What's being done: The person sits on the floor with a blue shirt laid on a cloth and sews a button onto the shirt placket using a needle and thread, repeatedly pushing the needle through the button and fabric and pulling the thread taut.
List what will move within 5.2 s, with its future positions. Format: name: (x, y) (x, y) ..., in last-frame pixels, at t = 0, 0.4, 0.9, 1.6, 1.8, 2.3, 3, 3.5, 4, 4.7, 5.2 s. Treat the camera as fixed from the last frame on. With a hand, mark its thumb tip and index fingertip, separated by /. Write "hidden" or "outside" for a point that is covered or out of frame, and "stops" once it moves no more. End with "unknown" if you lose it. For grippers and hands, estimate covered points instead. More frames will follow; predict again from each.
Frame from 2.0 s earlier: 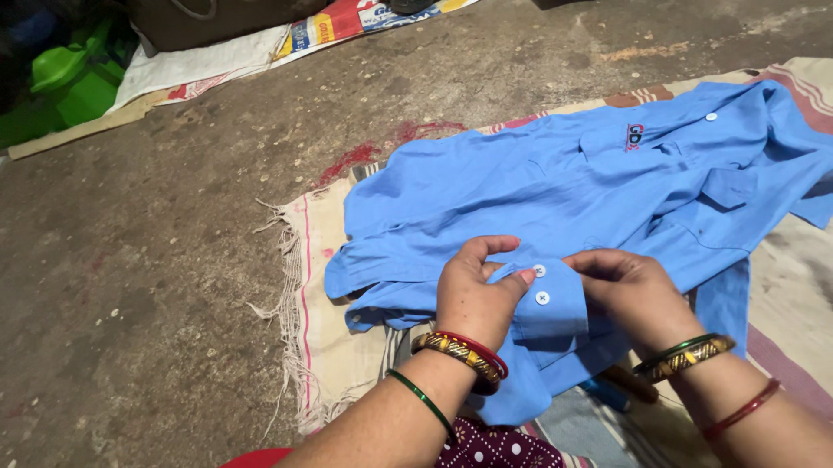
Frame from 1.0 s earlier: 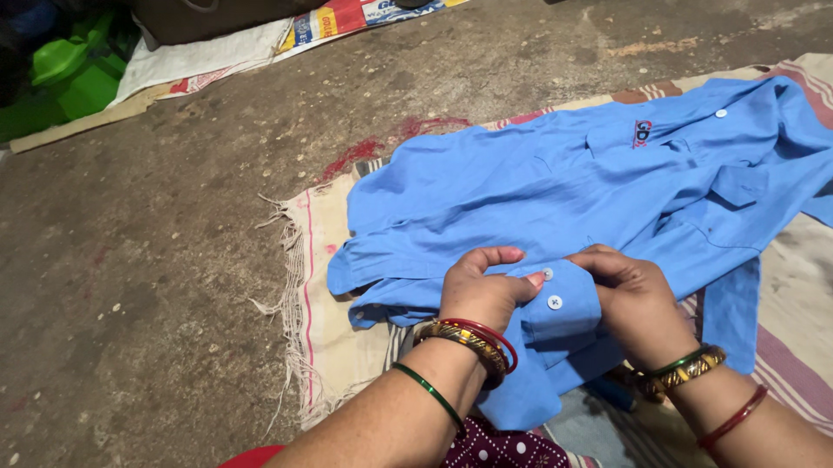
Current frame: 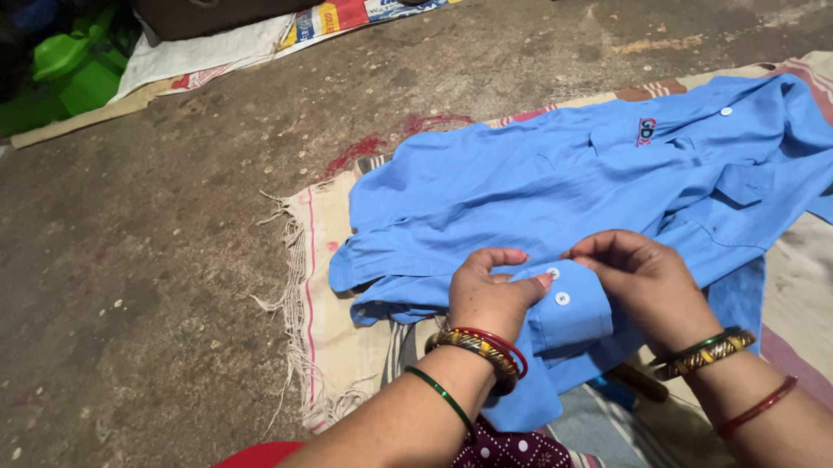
sewing needle with thread: (566, 256) (545, 268) (552, 270) (590, 223) (767, 162) (553, 263) (597, 230) (656, 203) (555, 261) (556, 261) (595, 236)
left hand: (552, 280)/(522, 260) (542, 274)/(515, 246) (542, 273)/(517, 250) (519, 273)/(487, 254) (508, 263)/(479, 242) (532, 269)/(506, 245) (521, 267)/(493, 243) (503, 250)/(479, 231) (537, 264)/(513, 239) (542, 266)/(520, 242) (522, 267)/(512, 245)
right hand: (582, 267)/(576, 257) (556, 273)/(557, 263) (564, 269)/(566, 263) (612, 227)/(617, 223) (762, 182)/(775, 171) (559, 283)/(563, 257) (608, 250)/(610, 222) (656, 208)/(663, 207) (561, 276)/(566, 258) (564, 279)/(570, 253) (624, 242)/(605, 231)

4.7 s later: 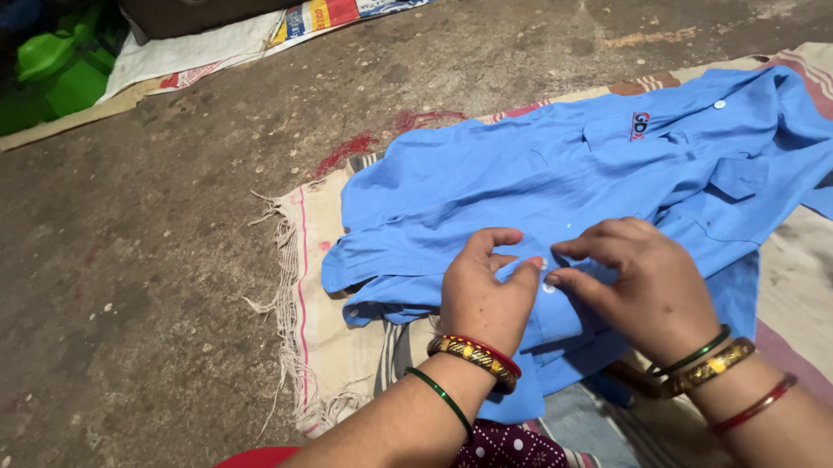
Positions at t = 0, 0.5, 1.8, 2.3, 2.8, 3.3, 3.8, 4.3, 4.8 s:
sewing needle with thread: (552, 260) (591, 235) (537, 271) (535, 273) (537, 270) (538, 272) (537, 274) stops
left hand: (538, 265)/(515, 241) (518, 267)/(507, 244) (521, 271)/(506, 243) (524, 271)/(509, 239) (528, 273)/(502, 247) (526, 276)/(504, 246) (526, 276)/(504, 246) (531, 278)/(516, 242) (532, 289)/(535, 238)
right hand: (559, 278)/(565, 252) (620, 240)/(601, 229) (551, 286)/(555, 274) (550, 283)/(553, 274) (557, 283)/(558, 269) (552, 283)/(555, 273) (550, 286)/(556, 275) (553, 284)/(557, 273) (560, 289)/(555, 276)

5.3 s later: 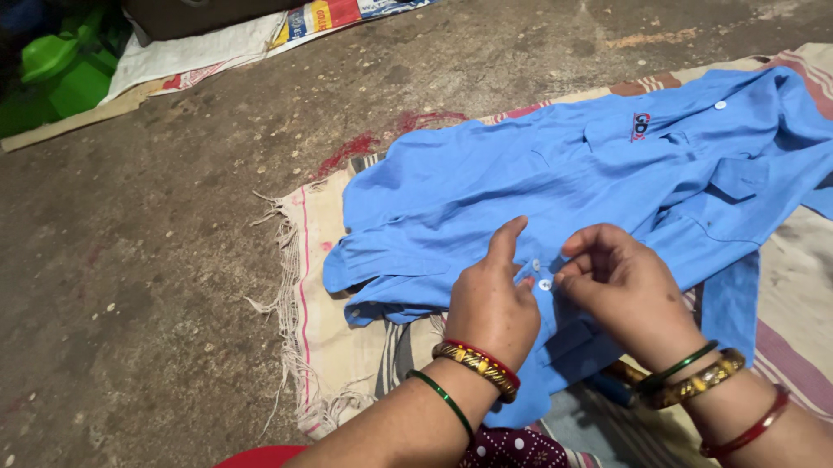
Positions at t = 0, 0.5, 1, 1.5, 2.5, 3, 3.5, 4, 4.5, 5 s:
sewing needle with thread: (556, 273) (548, 282) (555, 279) (562, 275) (620, 228) (649, 204) (667, 202) (686, 201) (593, 246) (624, 226)
left hand: (526, 281)/(522, 218) (532, 295)/(543, 229) (538, 281)/(534, 232) (550, 290)/(555, 232) (541, 287)/(546, 236) (540, 288)/(538, 261) (556, 289)/(554, 239) (545, 291)/(546, 243) (548, 292)/(544, 239) (548, 298)/(542, 267)
right hand: (560, 274)/(561, 255) (556, 278)/(572, 268) (571, 255)/(564, 281) (574, 270)/(562, 276) (572, 275)/(560, 301) (666, 199)/(649, 210) (580, 260)/(563, 285) (699, 203)/(708, 201) (605, 245)/(605, 274) (645, 231)/(658, 224)

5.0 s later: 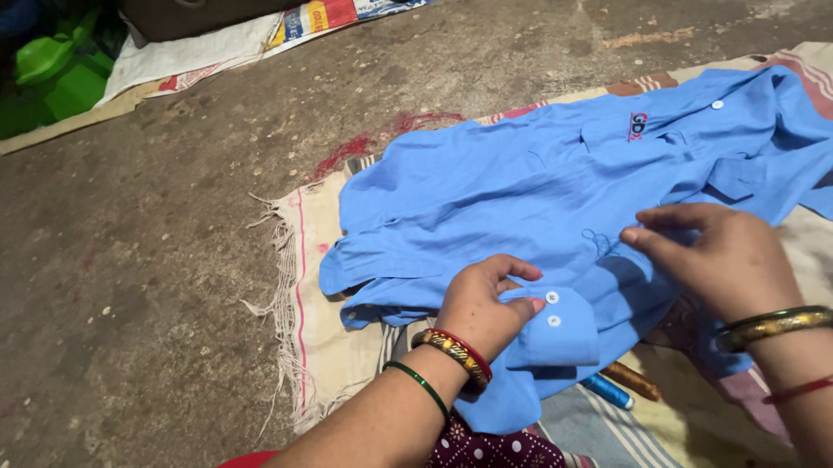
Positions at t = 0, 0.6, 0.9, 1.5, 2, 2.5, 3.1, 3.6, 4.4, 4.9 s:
sewing needle with thread: (622, 231) (587, 244) (582, 257) (573, 272) (572, 273) (582, 266) (584, 263) (587, 266) (570, 260) (547, 278)
left hand: (545, 304)/(539, 272) (547, 296)/(532, 289) (554, 293)/(541, 287) (545, 287)/(540, 282) (544, 285)/(541, 284) (549, 287)/(546, 291) (551, 278)/(548, 280) (555, 288)/(550, 291) (551, 281)/(550, 287) (544, 280)/(530, 273)
right hand: (643, 237)/(655, 229) (610, 249)/(594, 239) (599, 263)/(587, 254) (578, 285)/(567, 283) (574, 287)/(563, 284) (575, 289)/(566, 281) (579, 287)/(569, 272) (581, 288)/(571, 280) (575, 278)/(579, 253) (558, 284)/(561, 273)

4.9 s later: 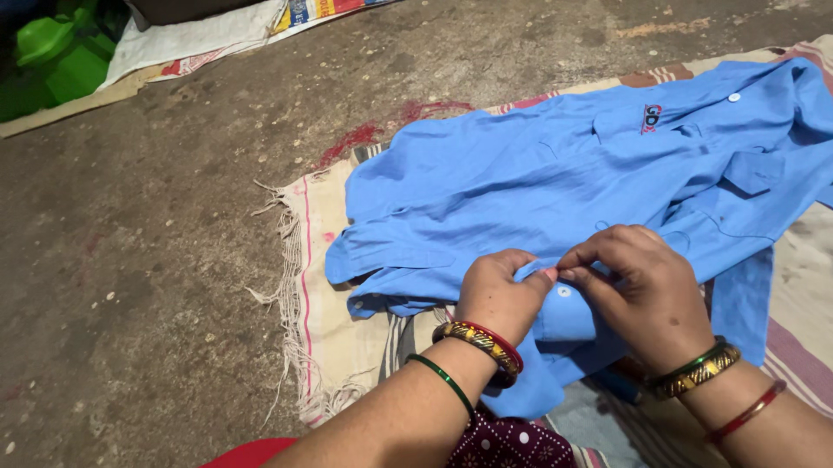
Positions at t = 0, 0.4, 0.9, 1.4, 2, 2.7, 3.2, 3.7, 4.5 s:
blue shirt: (591, 204) (594, 205) (588, 207) (587, 205) (587, 204) (585, 202) (590, 201) (574, 218) (546, 227)
sewing needle with thread: (556, 269) (559, 274) (555, 268) (552, 263) (550, 257) (548, 269) (580, 236) (574, 246) (559, 242)
left hand: (553, 272)/(538, 265) (545, 280)/(527, 272) (507, 258)/(487, 253) (541, 258)/(530, 257) (528, 258)/(515, 256) (537, 265)/(524, 262) (536, 262)/(528, 258) (531, 266)/(503, 253) (547, 252)/(534, 252)
right hand: (567, 276)/(570, 264) (583, 268)/(578, 257) (813, 149)/(814, 136) (565, 274)/(567, 260) (569, 274)/(576, 250) (559, 274)/(569, 263) (590, 248)/(592, 227) (579, 257)/(578, 251) (560, 248)/(570, 247)

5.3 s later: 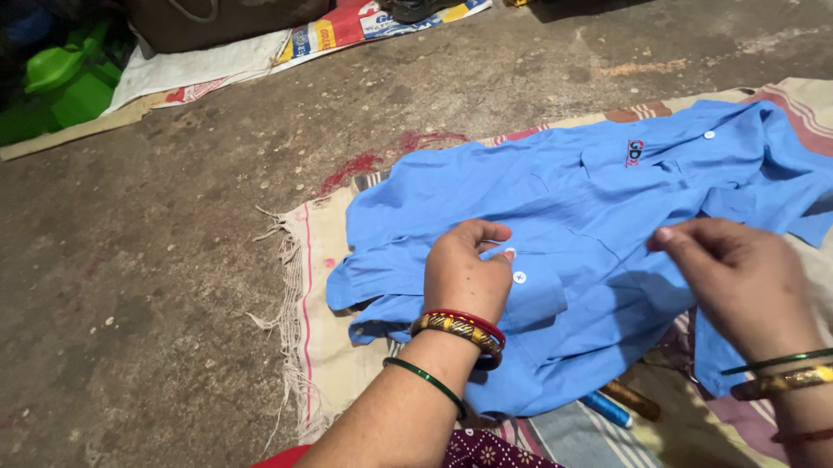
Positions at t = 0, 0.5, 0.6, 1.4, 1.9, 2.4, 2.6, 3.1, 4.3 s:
blue shirt: (577, 234) (571, 225) (574, 227) (574, 226) (577, 228) (575, 222) (570, 223) (571, 219) (579, 206)
sewing needle with thread: (649, 241) (564, 259) (559, 278) (591, 238) (607, 230) (583, 261) (580, 268) (570, 229) (533, 240)
left hand: (510, 254)/(504, 234) (529, 270)/(527, 248) (527, 270)/(525, 247) (498, 247)/(500, 247) (507, 283)/(495, 252) (512, 277)/(481, 264) (487, 271)/(469, 276) (487, 249)/(475, 253) (513, 238)/(501, 231)
right hand: (667, 237)/(663, 242) (574, 275)/(570, 249) (568, 281)/(568, 274) (603, 251)/(609, 250) (617, 246)/(617, 219) (586, 271)/(591, 257) (583, 275)/(585, 266) (574, 240)/(573, 236) (538, 244)/(538, 239)

